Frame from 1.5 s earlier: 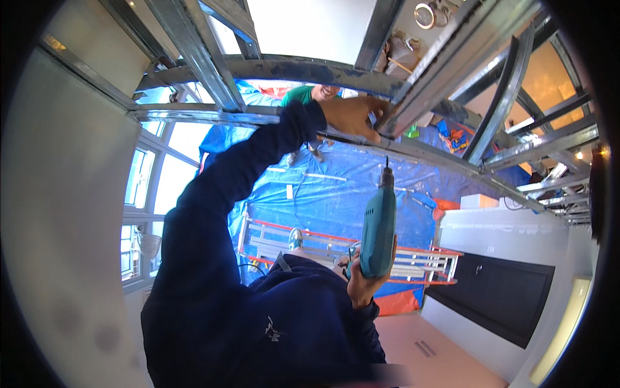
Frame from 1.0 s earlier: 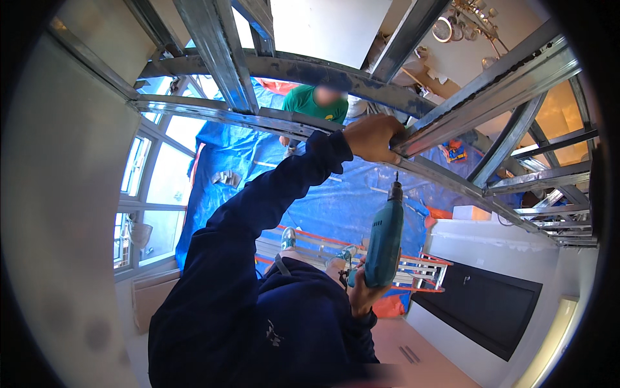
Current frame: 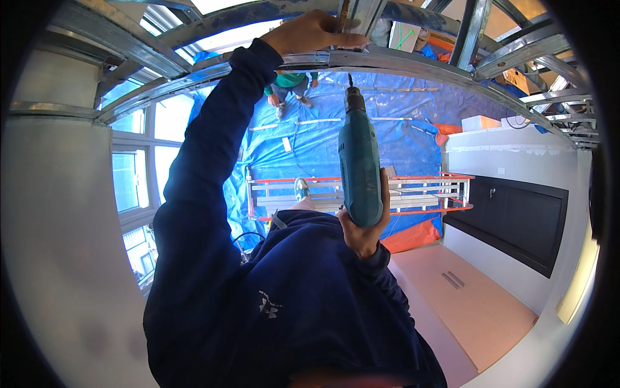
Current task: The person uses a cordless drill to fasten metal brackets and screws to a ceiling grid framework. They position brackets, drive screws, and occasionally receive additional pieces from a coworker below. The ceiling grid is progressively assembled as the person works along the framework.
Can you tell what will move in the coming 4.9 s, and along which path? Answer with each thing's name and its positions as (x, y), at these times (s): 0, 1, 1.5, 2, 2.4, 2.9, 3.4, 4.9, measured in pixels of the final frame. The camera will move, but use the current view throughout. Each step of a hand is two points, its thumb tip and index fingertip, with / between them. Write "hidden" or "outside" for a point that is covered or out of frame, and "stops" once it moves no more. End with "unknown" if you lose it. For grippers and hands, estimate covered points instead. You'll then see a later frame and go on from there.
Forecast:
teal power drill: (359, 163) (378, 171) (375, 163) (374, 170) (379, 175) (381, 177) (378, 179) (357, 149)
metal try square: (343, 17) hidden hidden (352, 23) (348, 21) (345, 24) (342, 22) (338, 37)
left hand: (356, 47)/(344, 43) (366, 43)/(382, 40) (356, 34)/(355, 33) (339, 2)/(344, 27) (340, 11)/(353, 22) (361, 4)/outside outside (369, 4)/(346, 11)
right hand: (343, 209)/(381, 170) (362, 207)/(376, 189) (360, 202)/(392, 173) (358, 210)/(392, 180) (363, 213)/(394, 186) (364, 216)/(399, 187) (358, 220)/(392, 190) (345, 195)/(379, 152)

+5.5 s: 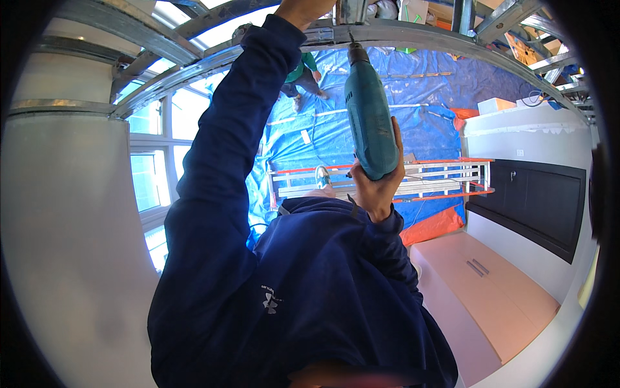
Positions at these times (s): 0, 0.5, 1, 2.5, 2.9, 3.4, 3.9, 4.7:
teal power drill: (370, 116) (375, 114) (376, 116) (396, 124) (399, 123) (401, 128) (410, 135) (440, 140)
metal try square: (337, 13) (335, 13) (335, 13) (334, 3) (331, 6) (329, 4) outside (330, 53)
left hand: outside outside outside (344, 14)/(344, 1) outside outside outside (351, 37)/(342, 45)
right hand: (357, 165)/(390, 120) (360, 156)/(363, 145) (361, 158)/(363, 144) (391, 167)/(401, 135) (391, 170)/(412, 129) (392, 174)/(417, 133) (402, 178)/(423, 141) (442, 179)/(441, 160)

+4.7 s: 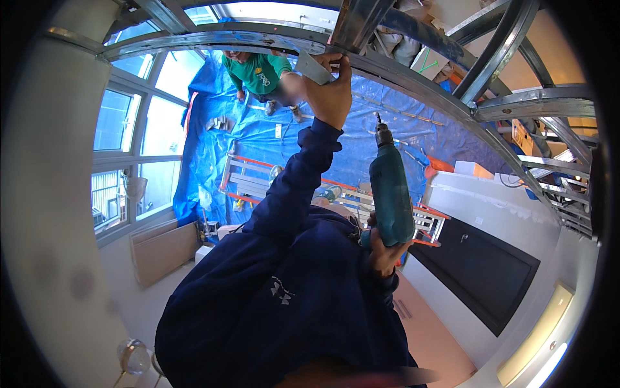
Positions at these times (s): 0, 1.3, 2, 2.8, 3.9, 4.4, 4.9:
teal power drill: (390, 192) (346, 154) (348, 154) (345, 159) (389, 202) (389, 214) (377, 208)
metal try square: (316, 69) (293, 53) (292, 52) (288, 56) (258, 92) (265, 89) (273, 94)
left hand: (345, 61)/(331, 66) (326, 64)/(314, 63) (326, 67)/(316, 64) (332, 61)/(329, 65) (283, 97)/(273, 101) (286, 95)/(276, 98) (287, 108)/(280, 110)
right hand: (377, 230)/(384, 212) (327, 200)/(369, 164) (322, 195)/(336, 174) (319, 199)/(341, 174) (385, 238)/(404, 208) (385, 247)/(400, 221) (378, 239)/(390, 211)

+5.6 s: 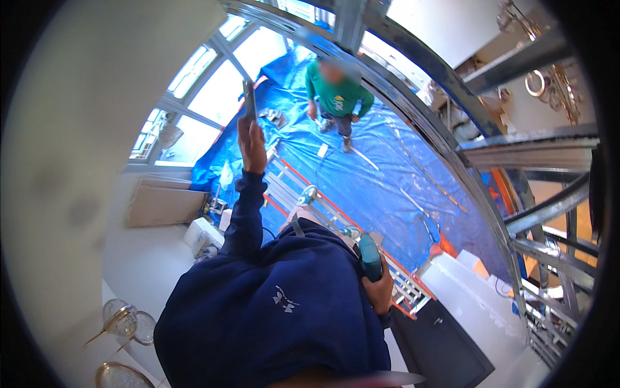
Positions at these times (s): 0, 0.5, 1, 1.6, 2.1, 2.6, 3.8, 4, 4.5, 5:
teal power drill: (369, 257) (358, 245) (351, 248) (346, 249) (344, 251) (344, 255) (343, 256) (342, 257) (342, 260) (361, 256)
metal try square: (250, 103) outside outside (246, 4) stops
left hand: (252, 122)/(258, 121) outside outside (301, 16)/(293, 10) (422, 194)/(432, 182) (362, 80)/(372, 73) (354, 80)/(368, 73) (317, 65)/(319, 65) (313, 46)/(294, 26) (309, 35)/(301, 20)
right hand: (366, 277)/(382, 253) (351, 265)/(370, 247) (344, 267)/(364, 249) (339, 268)/(360, 251) (338, 264)/(355, 252) (334, 269)/(355, 257) (335, 268)/(353, 257) (334, 268)/(351, 256) (333, 271)/(354, 258) (356, 275)/(373, 257)

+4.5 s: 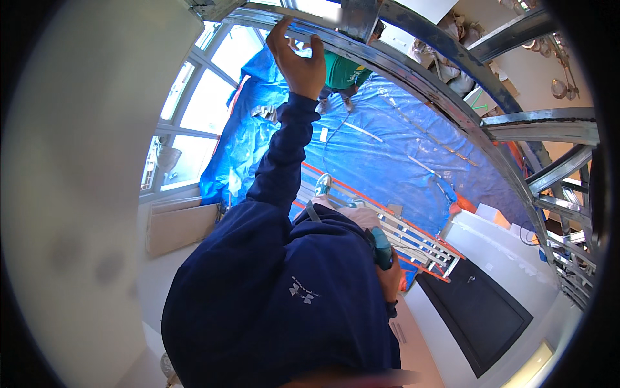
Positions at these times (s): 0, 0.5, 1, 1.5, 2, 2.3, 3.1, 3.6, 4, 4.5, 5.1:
teal power drill: (381, 247) (397, 239) (394, 217) (354, 154) (339, 141) (336, 142) (330, 139) (328, 141) (334, 145) (356, 191) (377, 202)
left hand: (311, 38)/(286, 20) (304, 27)/(291, 12) (325, 69)/(293, 53) (349, 91)/(370, 104) (344, 79)/(360, 95) (344, 81)/(360, 98) (347, 83)/(359, 95) (345, 83)/(360, 95) (330, 57)/(365, 76) (320, 56)/(311, 60) (366, 56)/(362, 49)
right hand: (375, 261)/(391, 243) (397, 259)/(409, 238) (396, 258)/(417, 223) (339, 198)/(383, 167) (326, 178)/(369, 149) (321, 178)/(365, 150) (311, 174)/(357, 148) (311, 176)/(354, 151) (309, 177)/(355, 156) (326, 203)/(356, 186) (344, 224)/(382, 210)

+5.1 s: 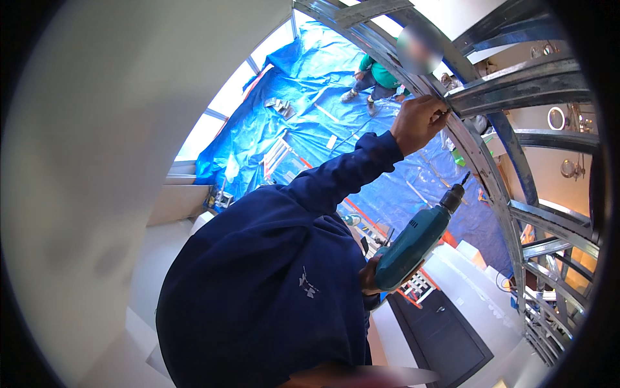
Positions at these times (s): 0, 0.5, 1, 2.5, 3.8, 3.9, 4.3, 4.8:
teal power drill: (414, 244) (387, 193) (295, 95) (285, 69) (280, 71) (282, 75) (377, 216) (392, 211)
metal try square: (368, 12) (368, 12) (368, 12) (368, 12) (368, 12) (368, 12) outside outside
left hand: (446, 120)/(445, 112) (371, 108)/(397, 125) (280, 49)/(320, 59) (275, 24)/(312, 30) (267, 23)/(310, 34) (256, 29)/(302, 34) (362, 6)/outside (317, 38)/(315, 17)
right hand: (382, 258)/(416, 252) (355, 226)/(401, 210) (288, 142)/(321, 90) (271, 109)/(304, 57) (265, 110)/(299, 62) (265, 114)/(305, 69) (371, 229)/(352, 215) (374, 237)/(390, 212)

